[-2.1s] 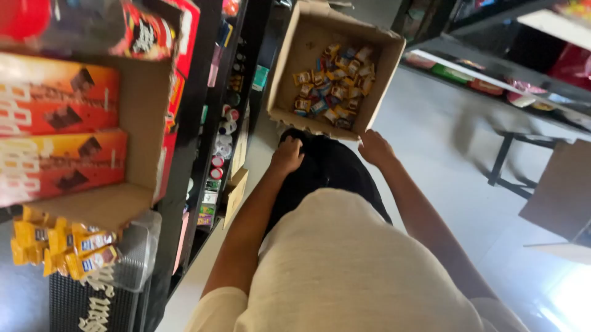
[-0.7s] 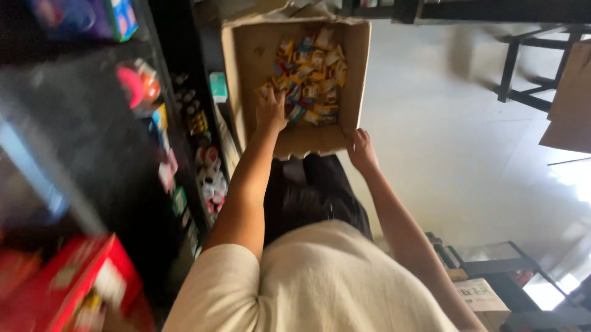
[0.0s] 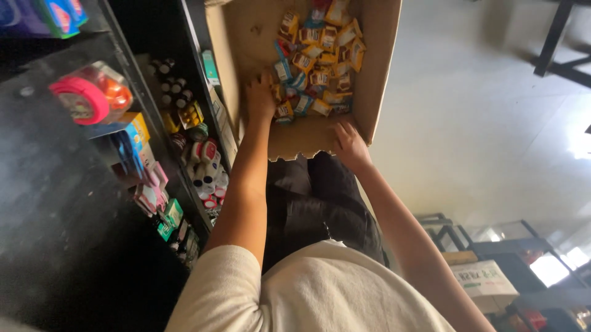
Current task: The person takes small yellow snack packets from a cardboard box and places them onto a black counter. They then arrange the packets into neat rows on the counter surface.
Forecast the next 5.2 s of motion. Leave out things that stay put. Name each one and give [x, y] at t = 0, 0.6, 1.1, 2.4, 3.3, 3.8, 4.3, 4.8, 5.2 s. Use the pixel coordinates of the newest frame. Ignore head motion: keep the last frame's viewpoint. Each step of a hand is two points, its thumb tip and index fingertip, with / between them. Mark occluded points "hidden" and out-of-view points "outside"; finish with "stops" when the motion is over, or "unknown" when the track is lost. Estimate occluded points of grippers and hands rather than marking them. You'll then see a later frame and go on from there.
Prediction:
bunch of yellow snack packets: [274, 89] [253, 127] [263, 219] outside outside stops
left hand: [265, 89]/[265, 67] [258, 113]/[248, 87] [270, 178]/[253, 171] outside outside outside outside outside outside
right hand: [336, 140]/[332, 125] [316, 118]/[317, 97] [269, 179]/[257, 165] outside outside outside outside outside outside

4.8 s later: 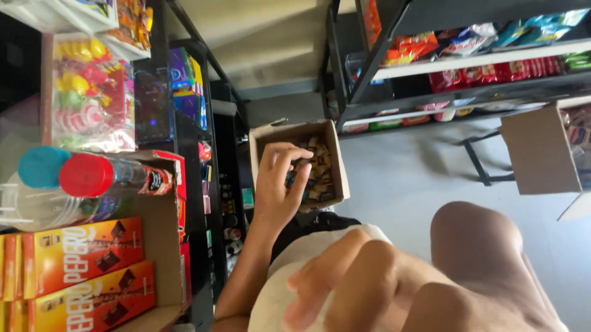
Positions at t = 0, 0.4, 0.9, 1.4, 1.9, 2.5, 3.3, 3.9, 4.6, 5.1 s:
bunch of yellow snack packets: hidden hidden hidden hidden hidden [367, 162] [361, 163] [315, 232] [228, 304] [231, 303]
left hand: [310, 166]/[309, 156] [298, 172]/[296, 162] [303, 178]/[301, 165] [379, 129]/[377, 123] [338, 166]/[334, 164] [336, 173]/[336, 173] [334, 171]/[323, 165] [310, 277]/[305, 286] outside outside
right hand: outside outside [428, 327]/[431, 297] [492, 94]/[459, 76] [382, 139]/[379, 138] [368, 165]/[359, 158] [359, 167]/[352, 165] [320, 238]/[310, 237] [228, 325]/[215, 328] [238, 322]/[222, 318]

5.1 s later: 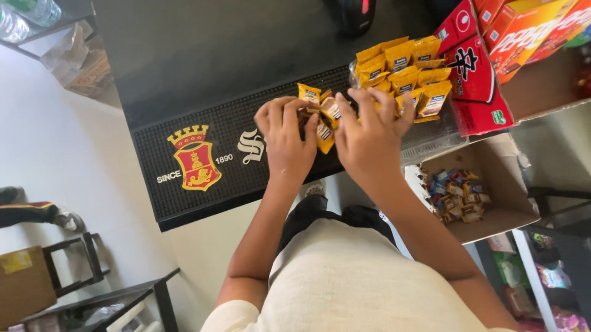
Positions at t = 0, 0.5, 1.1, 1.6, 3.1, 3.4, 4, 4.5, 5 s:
bunch of yellow snack packets: [319, 101] [460, 100] stops
bunch of yellow snack packets: hidden hidden hidden [456, 219] [427, 124] [438, 142] stops
yellow snack packet: hidden hidden hidden hidden hidden hidden hidden [486, 201] [474, 204]
left hand: [314, 117]/[305, 105] [444, 190]/[457, 189] [421, 224]/[426, 211] [416, 218]/[430, 211] [369, 153]/[362, 137] [364, 159]/[363, 144] [431, 214]/[443, 210] [436, 243]/[446, 231] [437, 236]/[448, 222]
right hand: [342, 122]/[343, 99] [431, 197]/[437, 200] [451, 245]/[454, 239] [418, 224]/[418, 217] [366, 137]/[357, 122] [401, 175]/[391, 164] [454, 224]/[449, 214] [477, 216]/[472, 207] [465, 215]/[461, 205]

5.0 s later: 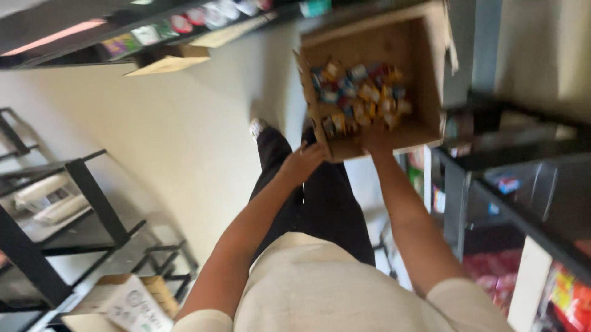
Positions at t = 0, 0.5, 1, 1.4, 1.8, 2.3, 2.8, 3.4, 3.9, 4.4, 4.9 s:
yellow snack packet: [371, 131] [315, 128] outside outside outside stops
bunch of yellow snack packets: hidden hidden hidden hidden hidden hidden hidden [374, 102] [373, 110] [258, 127] [19, 180]
left hand: [310, 166]/[325, 152] [281, 156]/[277, 133] [57, 143]/outside [54, 127]/outside [70, 122]/outside [268, 171]/[274, 153] [307, 149]/[320, 140] [312, 149]/[320, 140] [315, 145]/[324, 137] [274, 132]/[267, 107] [108, 144]/[76, 126]
right hand: [361, 140]/[364, 128] [321, 133]/[321, 119] [39, 129]/outside outside outside [320, 160]/[314, 147] [362, 147]/[363, 132] [359, 118]/[365, 100] [362, 128]/[362, 118] [296, 114]/[292, 103] [147, 114]/[125, 91]

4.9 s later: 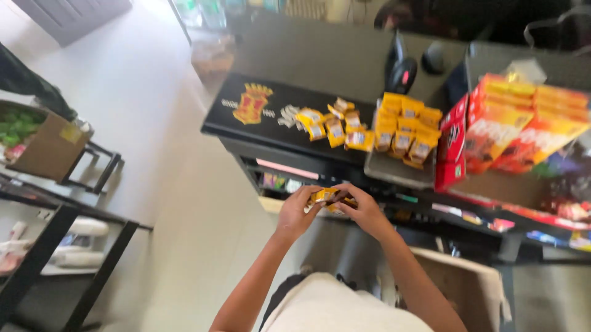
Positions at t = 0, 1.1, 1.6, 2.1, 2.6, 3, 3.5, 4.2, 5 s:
bunch of yellow snack packets: [330, 197] [352, 105] [363, 94] stops
bunch of yellow snack packets: hidden hidden hidden hidden [427, 306] [439, 295] [426, 294] [407, 283] [334, 181]
left hand: [324, 205]/[321, 189] [346, 119]/[342, 105] [324, 171]/[314, 161] [349, 306]/[357, 305] [363, 302]/[369, 301] [371, 297]/[378, 295] [377, 296]/[384, 293] [384, 281]/[386, 272] [325, 183]/[318, 175]
right hand: [338, 206]/[337, 190] [351, 123]/[362, 111] [390, 231]/[383, 222] [375, 328]/[375, 315] [424, 327]/[424, 323] [428, 298]/[442, 290] [417, 302]/[424, 286] [401, 285]/[407, 278] [346, 203]/[343, 201]

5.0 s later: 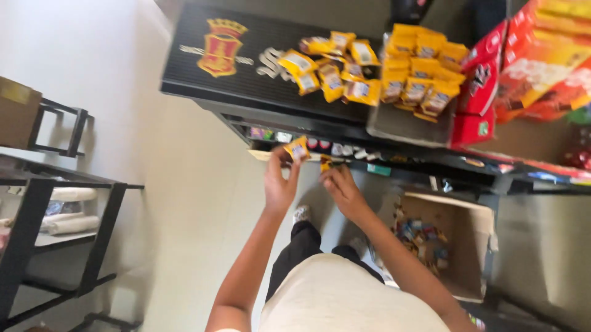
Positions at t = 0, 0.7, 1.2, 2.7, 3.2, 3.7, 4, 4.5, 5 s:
bunch of yellow snack packets: [312, 155] [287, 55] [273, 52] hidden hidden hidden hidden hidden hidden
bunch of yellow snack packets: hidden hidden hidden [429, 252] [423, 250] [420, 253] [408, 239] [402, 244] [400, 246]
left hand: [301, 161]/[291, 152] [269, 74]/[260, 66] [267, 70]/[259, 61] [362, 249]/[373, 242] [377, 250]/[378, 240] [380, 250]/[377, 243] [384, 252]/[382, 243] [385, 258]/[383, 249] [390, 247]/[396, 247]
right hand: [330, 179]/[326, 176] [289, 66]/[286, 52] [275, 68]/[277, 50] [389, 272]/[390, 267] [421, 253]/[424, 248] [414, 249]/[420, 249] [410, 238]/[419, 238] [398, 248]/[407, 238] [396, 246]/[408, 240]

